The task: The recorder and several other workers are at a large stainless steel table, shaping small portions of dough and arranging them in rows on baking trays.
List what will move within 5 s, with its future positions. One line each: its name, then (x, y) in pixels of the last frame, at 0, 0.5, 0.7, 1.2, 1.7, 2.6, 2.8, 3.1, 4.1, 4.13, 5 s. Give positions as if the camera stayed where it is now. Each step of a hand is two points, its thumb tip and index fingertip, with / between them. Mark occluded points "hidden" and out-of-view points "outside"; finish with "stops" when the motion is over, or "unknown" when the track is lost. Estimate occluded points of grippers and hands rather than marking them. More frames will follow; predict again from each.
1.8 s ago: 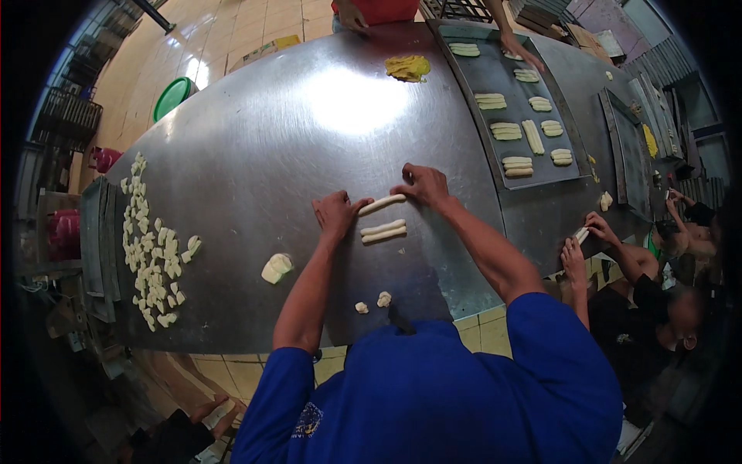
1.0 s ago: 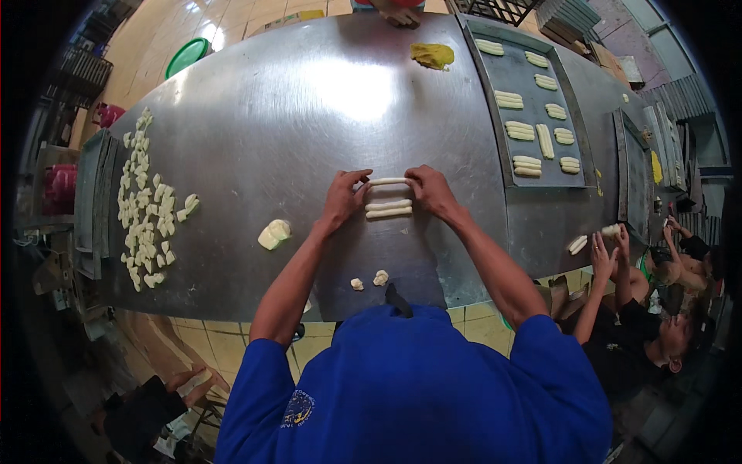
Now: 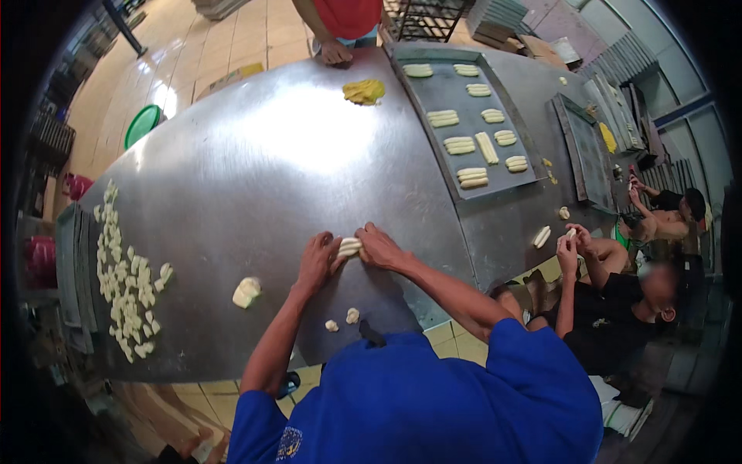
bundle of three dough rolls: (349, 247) (363, 225) (431, 168) (475, 96) (464, 102) stops
pale dough portion: (247, 292) (247, 292) (247, 292) (247, 292) (247, 292) (259, 281) (311, 236) (326, 238) (364, 89) (366, 88) (321, 211)
left hand: (343, 257)/(340, 237) (343, 261)/(323, 228) (340, 257)/(320, 226) (335, 261)/(319, 233) (334, 259)/(320, 233) (248, 297)/(242, 287) (256, 287)/(244, 276) (331, 246)/(322, 219) (319, 245)/(297, 222) (319, 244)/(297, 222) (301, 208)/(330, 206)
right hand: (359, 252)/(358, 234) (370, 217)/(372, 211) (442, 158)/(440, 157) (486, 94)/(488, 96) (457, 111)/(459, 98) (273, 268)/(272, 258) (312, 240)/(314, 229) (333, 235)/(325, 227) (362, 94)/(372, 74) (359, 95)/(373, 74) (341, 199)/(328, 205)

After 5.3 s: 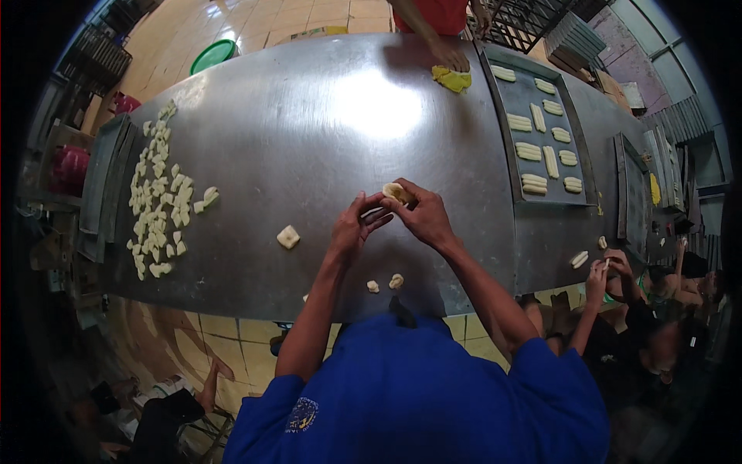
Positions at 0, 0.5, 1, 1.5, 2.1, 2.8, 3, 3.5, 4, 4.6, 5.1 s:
pale dough portion: (394, 193) (381, 230) (389, 238) (389, 236) (383, 241) (383, 241) (383, 241) (383, 241) (383, 241) (391, 237) (393, 236)
small dough scrap: (373, 285) (373, 285) (373, 285) (373, 285) (368, 257) (377, 250) (369, 260) (368, 240) (388, 247) hidden hidden
left hand: (364, 191)/(380, 190) (382, 218)/(386, 221) (377, 232)/(364, 227) (381, 227)/(361, 226) (369, 255)/(370, 253) (377, 250)/(379, 248) (367, 255)/(366, 254) (367, 238)/(368, 237) (387, 243)/(387, 245) (381, 235)/(369, 229) (388, 233)/(368, 228)
right hand: (392, 194)/(392, 189) (386, 226)/(388, 224) (404, 235)/(422, 224) (398, 238)/(409, 230) (370, 261)/(369, 252) (377, 254)/(379, 242) (374, 264)/(377, 255) (392, 290)/(392, 278) (389, 247)/(389, 243) (402, 234)/(420, 227) (394, 231)/(412, 222)

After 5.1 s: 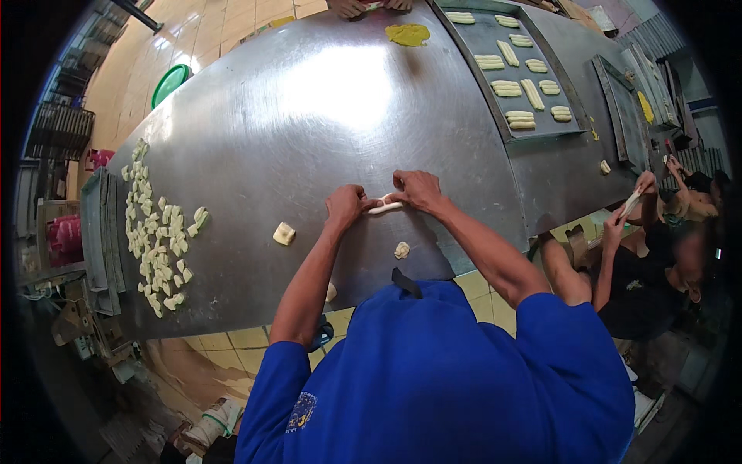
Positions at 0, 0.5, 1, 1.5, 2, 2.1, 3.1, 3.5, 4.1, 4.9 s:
pale dough portion: (284, 233) (284, 233) (284, 233) (284, 233) (284, 233) (284, 233) (389, 132) (427, 34) (403, 33) (388, 106)
left hand: (382, 203)/(361, 204) (380, 202)/(359, 204) (380, 201)/(357, 205) (378, 196)/(354, 202) (377, 228)/(369, 229) (375, 247)/(371, 245) (359, 165)/(340, 145) (336, 177)/(307, 162) unknown
right hand: (387, 200)/(403, 187) (389, 196)/(403, 184) (384, 194)/(400, 184) (385, 190)/(403, 181) (342, 193)/(348, 188) (321, 206)/(326, 198) (386, 127)/(383, 118) (415, 39)/(433, 23) (399, 30)/(409, 18) (398, 97)/(384, 102)

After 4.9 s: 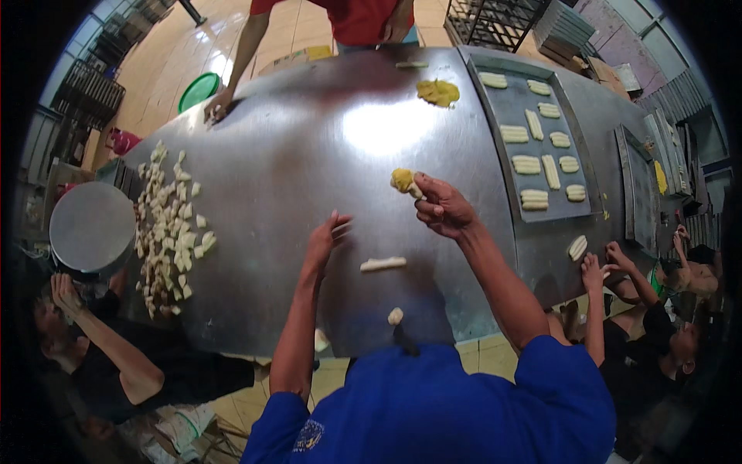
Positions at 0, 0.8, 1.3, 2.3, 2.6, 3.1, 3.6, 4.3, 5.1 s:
pale dough portion: (406, 182) (371, 278) (373, 323) (337, 309) (328, 307) (359, 304) (374, 254) (389, 245) (387, 245)
small dough scrap: (395, 316) (395, 316) (387, 320) (339, 321) (353, 323) stops
left hand: (337, 218)/(341, 216) (369, 275)/(374, 270) (383, 325)/(380, 308) (344, 311)/(345, 303) (344, 315)/(336, 303) (358, 303)/(363, 296) (376, 252)/(379, 250) (378, 247)/(363, 241) (383, 244)/(362, 242)
right hand: (416, 176)/(402, 178) (380, 278)/(377, 270) (391, 318)/(392, 314) (388, 292)/(385, 292) (370, 301)/(367, 299) (362, 304)/(364, 292) (378, 259)/(382, 254) (399, 239)/(417, 223) (396, 242)/(413, 226)

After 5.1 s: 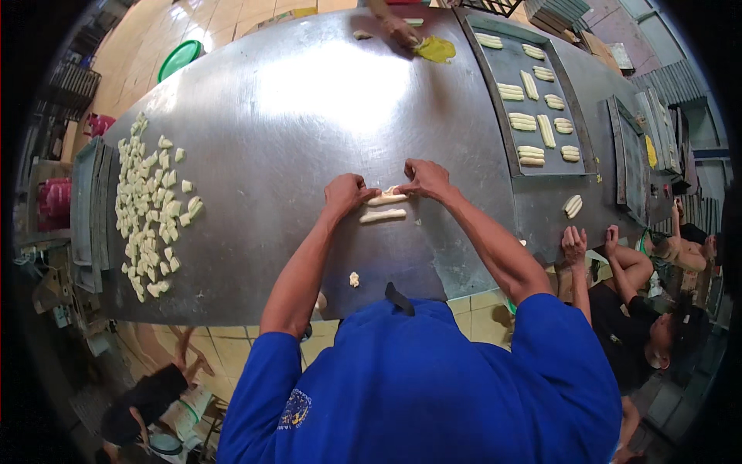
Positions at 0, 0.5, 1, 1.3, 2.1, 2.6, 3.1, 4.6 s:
pale dough portion: (321, 302) (321, 302) (321, 302) (321, 302) (321, 302) (321, 302) (321, 302) (395, 136)
left hand: (383, 196)/(361, 195) (386, 196)/(361, 195) (384, 193)/(358, 193) (384, 191)/(358, 193) (381, 188)/(356, 191) (373, 196)/(373, 178) (372, 220)/(375, 207) (333, 197)/(310, 178)
right hand: (396, 194)/(413, 178) (394, 191)/(409, 179) (391, 188)/(408, 178) (388, 187)/(406, 177) (386, 182)/(405, 176) (401, 188)/(399, 178) (401, 216)/(399, 204) (393, 138)/(394, 127)

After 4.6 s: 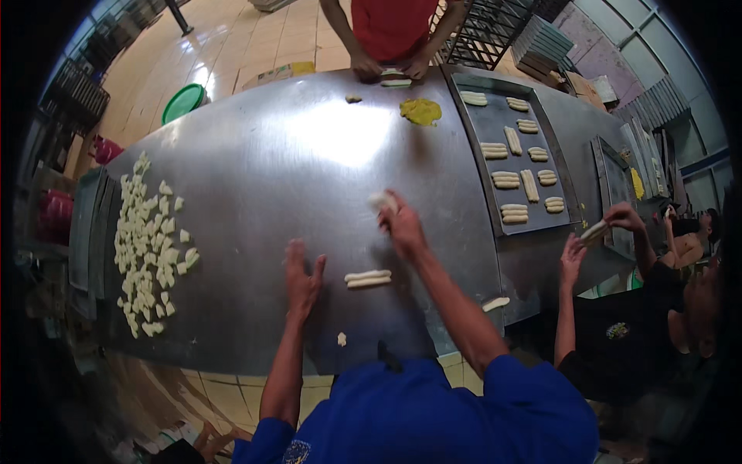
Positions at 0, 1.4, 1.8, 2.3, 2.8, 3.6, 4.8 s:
pale dough portion: (383, 203) (400, 148) (369, 229) (366, 251) (370, 254) stops
left hand: (324, 260)/(303, 241) (314, 252)/(305, 243) (337, 228)/(355, 226) (364, 251)/(369, 247) (360, 253)/(345, 250) (370, 253)/(346, 253) (369, 248)/(344, 248)
right hand: (381, 205)/(382, 193) (418, 144)/(407, 144) (381, 226)/(371, 227) (369, 263)/(369, 246) (376, 251)/(393, 232) (386, 249)/(400, 236) (376, 246)/(396, 234)

